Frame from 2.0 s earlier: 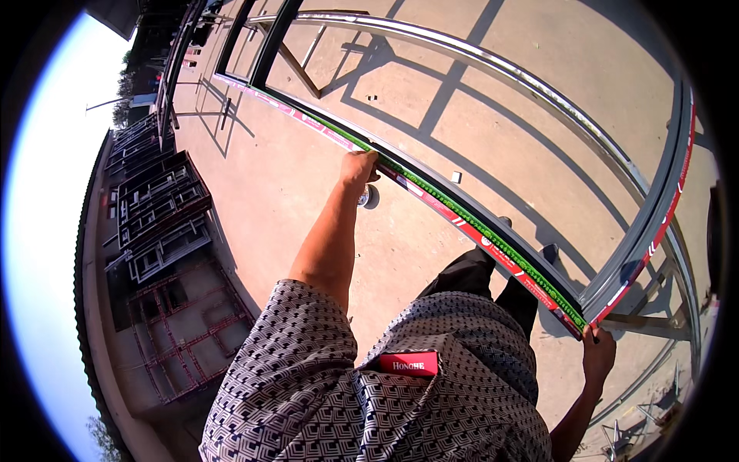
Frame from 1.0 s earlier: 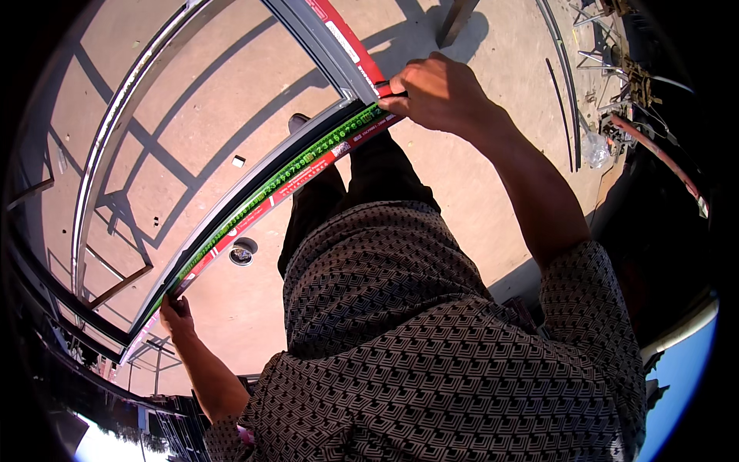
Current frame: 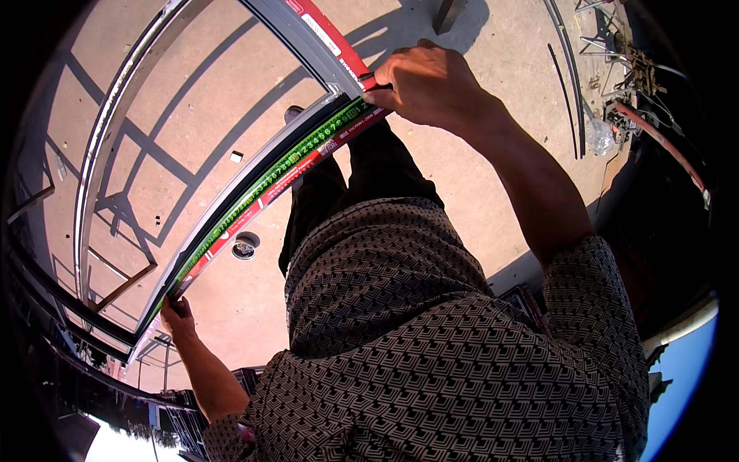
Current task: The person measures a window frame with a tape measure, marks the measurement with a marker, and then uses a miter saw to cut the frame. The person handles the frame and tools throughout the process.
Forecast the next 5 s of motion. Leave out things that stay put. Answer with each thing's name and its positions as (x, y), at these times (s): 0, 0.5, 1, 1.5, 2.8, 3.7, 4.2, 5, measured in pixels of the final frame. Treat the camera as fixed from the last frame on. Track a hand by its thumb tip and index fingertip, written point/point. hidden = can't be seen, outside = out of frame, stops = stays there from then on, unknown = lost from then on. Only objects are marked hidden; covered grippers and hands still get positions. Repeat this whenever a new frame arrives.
green tape measure: (275, 174) (274, 174) (270, 175) (266, 176) (236, 198) (333, 127) (518, 14) hidden
thin black marker: (368, 76) (368, 76) (369, 74) (367, 73) (367, 66) (509, 92) (563, 122) (608, 88)
left hand: (162, 294)/(168, 293) (162, 295)/(168, 293) (162, 293)/(169, 293) (162, 293)/(169, 294) (161, 282)/(171, 283) (125, 210)/(143, 190) outside unknown
right hand: (375, 96)/(393, 81) (374, 97)/(391, 79) (373, 92)/(393, 81) (371, 90)/(389, 84) (368, 95)/(387, 87) (508, 112)/(511, 113) (562, 131)/(555, 140) (609, 91)/(604, 98)

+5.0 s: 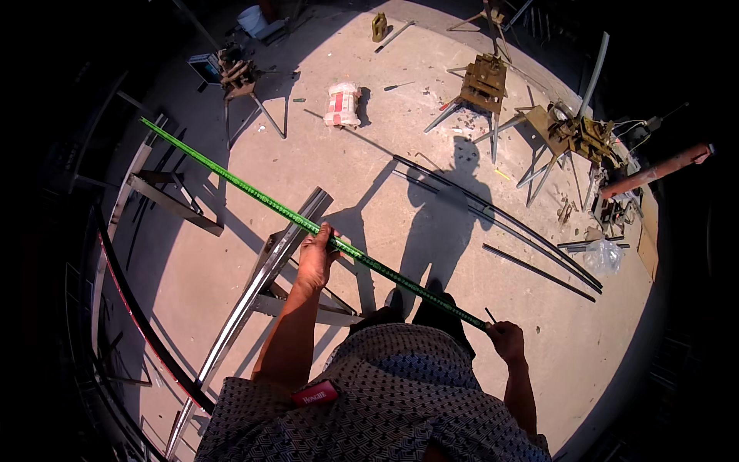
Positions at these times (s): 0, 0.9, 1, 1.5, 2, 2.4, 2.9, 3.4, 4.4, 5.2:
green tape measure: (337, 244) (267, 172) (265, 169) (225, 143) (196, 134) (160, 137) (142, 141) (140, 138) (111, 170) (109, 178)
thin black marker: (491, 316) (415, 111) (410, 108) (330, 74) (268, 68) (226, 74) (192, 81) (168, 93) (134, 122) (120, 144)
left hand: (325, 224)/(333, 234) (255, 159)/(264, 161) (252, 157)/(261, 159) (212, 139)/(221, 139) (181, 138)/(189, 136) (151, 139)/(156, 137) (131, 147)/(136, 145) (131, 148)/(136, 144) (105, 178)/(109, 174) (105, 190)/(110, 187)
right hand: (486, 326)/(491, 332) (420, 115)/(429, 115) (414, 111)/(425, 112) (332, 74)/(346, 71) (269, 69)/(277, 67) (225, 74)/(233, 72) (191, 80)/(198, 78) (169, 90)/(174, 88) (134, 120)/(138, 116) (119, 142)/(123, 139)

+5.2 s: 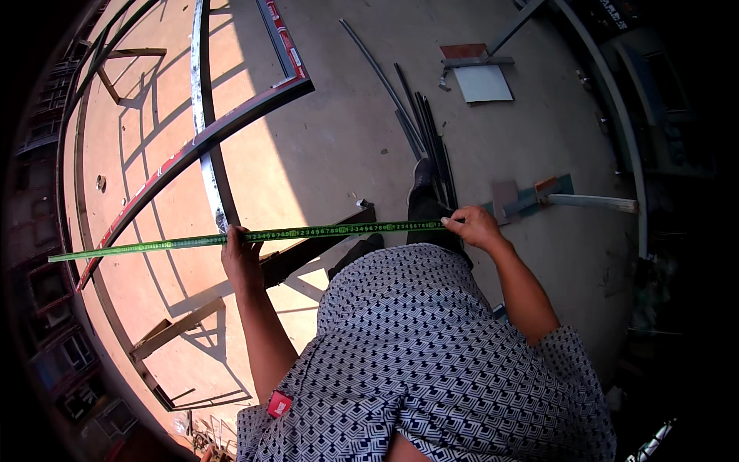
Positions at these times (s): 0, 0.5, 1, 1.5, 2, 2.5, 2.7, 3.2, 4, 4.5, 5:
green tape measure: (266, 236) (296, 160) (270, 101) (234, 57) (230, 24) outside outside outside outside outside outside
thin black marker: (447, 209) (472, 156) (455, 79) (392, 6) outside outside outside outside hidden hidden hidden
left hand: (230, 226)/(246, 231) (253, 151)/(269, 159) (243, 93)/(258, 99) (206, 66)/(218, 65) (199, 47)/(209, 44) (197, 15)/(205, 12) (193, 10)/(201, 7) outside outside outside outside
right hand: (444, 221)/(453, 225) (472, 166)/(479, 172) (455, 84)/(463, 91) (394, 9)/(405, 14) outside outside outside outside outside outside outside

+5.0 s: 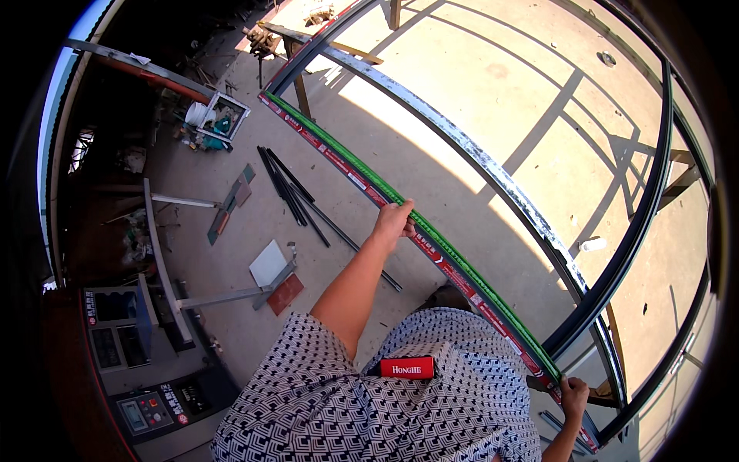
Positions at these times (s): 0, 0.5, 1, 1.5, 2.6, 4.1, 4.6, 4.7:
green tape measure: (418, 221) (419, 220) (445, 243) (498, 308) (478, 286) (423, 229) (455, 259) (472, 280)
left hand: (411, 200)/(410, 212) (409, 197)/(406, 210) (400, 189)/(398, 203) (398, 182)/(396, 191) (374, 178)/(374, 185) (393, 198)/(397, 207) (388, 193)/(388, 203) (378, 189)/(377, 200)
right hand: (565, 378)/(566, 385) (564, 374)/(566, 380) (558, 371)/(558, 379) (550, 365)/(549, 373) (551, 364)/(549, 374) (557, 365)/(558, 376) stops

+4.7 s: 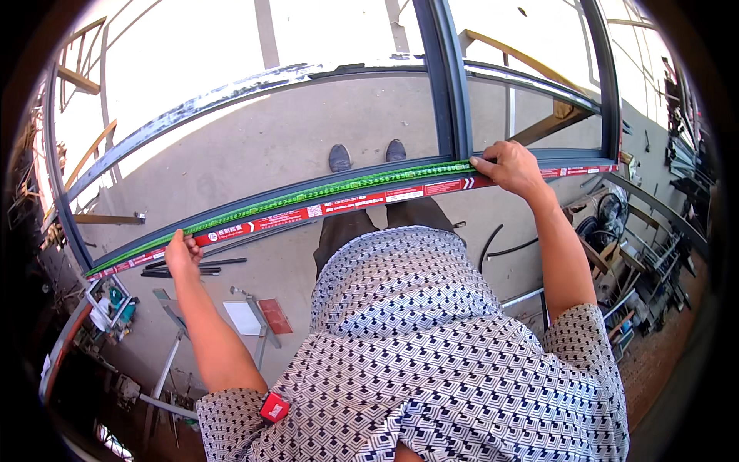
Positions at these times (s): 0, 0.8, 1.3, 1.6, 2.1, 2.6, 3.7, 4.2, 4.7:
green tape measure: (300, 196) (332, 193) (335, 195) (337, 194) (338, 194) (339, 195) (338, 197) (335, 198) (331, 197)
left hand: (179, 227)/(188, 233) (170, 223)/(176, 232) (169, 225)/(174, 233) (167, 226)/(173, 233) (166, 227)/(171, 234) (165, 228)/(170, 236) stops
right hand: (478, 160)/(489, 165) (476, 169)/(491, 177) (476, 174)/(491, 180) (477, 174)/(491, 180) (476, 176)/(490, 179) (476, 176)/(489, 180) (474, 178)/(487, 180) stops

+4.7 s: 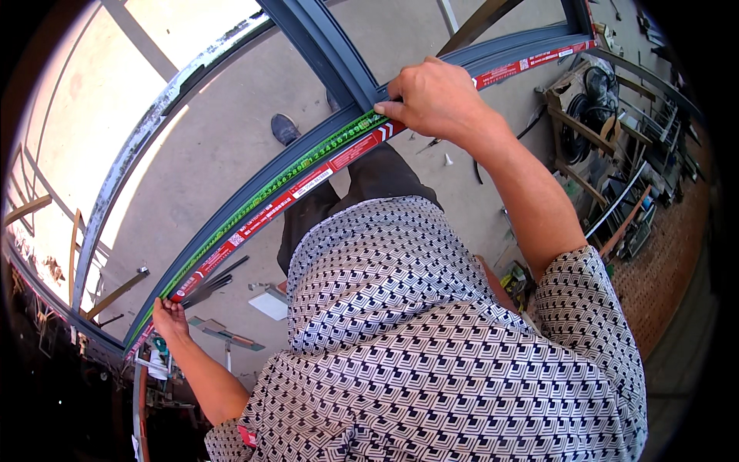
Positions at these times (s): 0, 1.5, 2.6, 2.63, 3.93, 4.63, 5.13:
green tape measure: (261, 196) (207, 317) (171, 345) (165, 346) (61, 314) (68, 323) (48, 296)
left hand: (155, 296)/(162, 301) (197, 346)/(201, 330) (310, 314)/(321, 310) (306, 319)/(317, 314) (184, 358)/(189, 357) (132, 352)/(135, 353) (104, 335)/(108, 337)
right hand: (386, 107)/(407, 103) (303, 120)/(323, 106) (136, 209)/(148, 186) (130, 212)/(142, 189) (58, 279)/(64, 278) (78, 316)/(84, 319) (65, 299)/(71, 301)

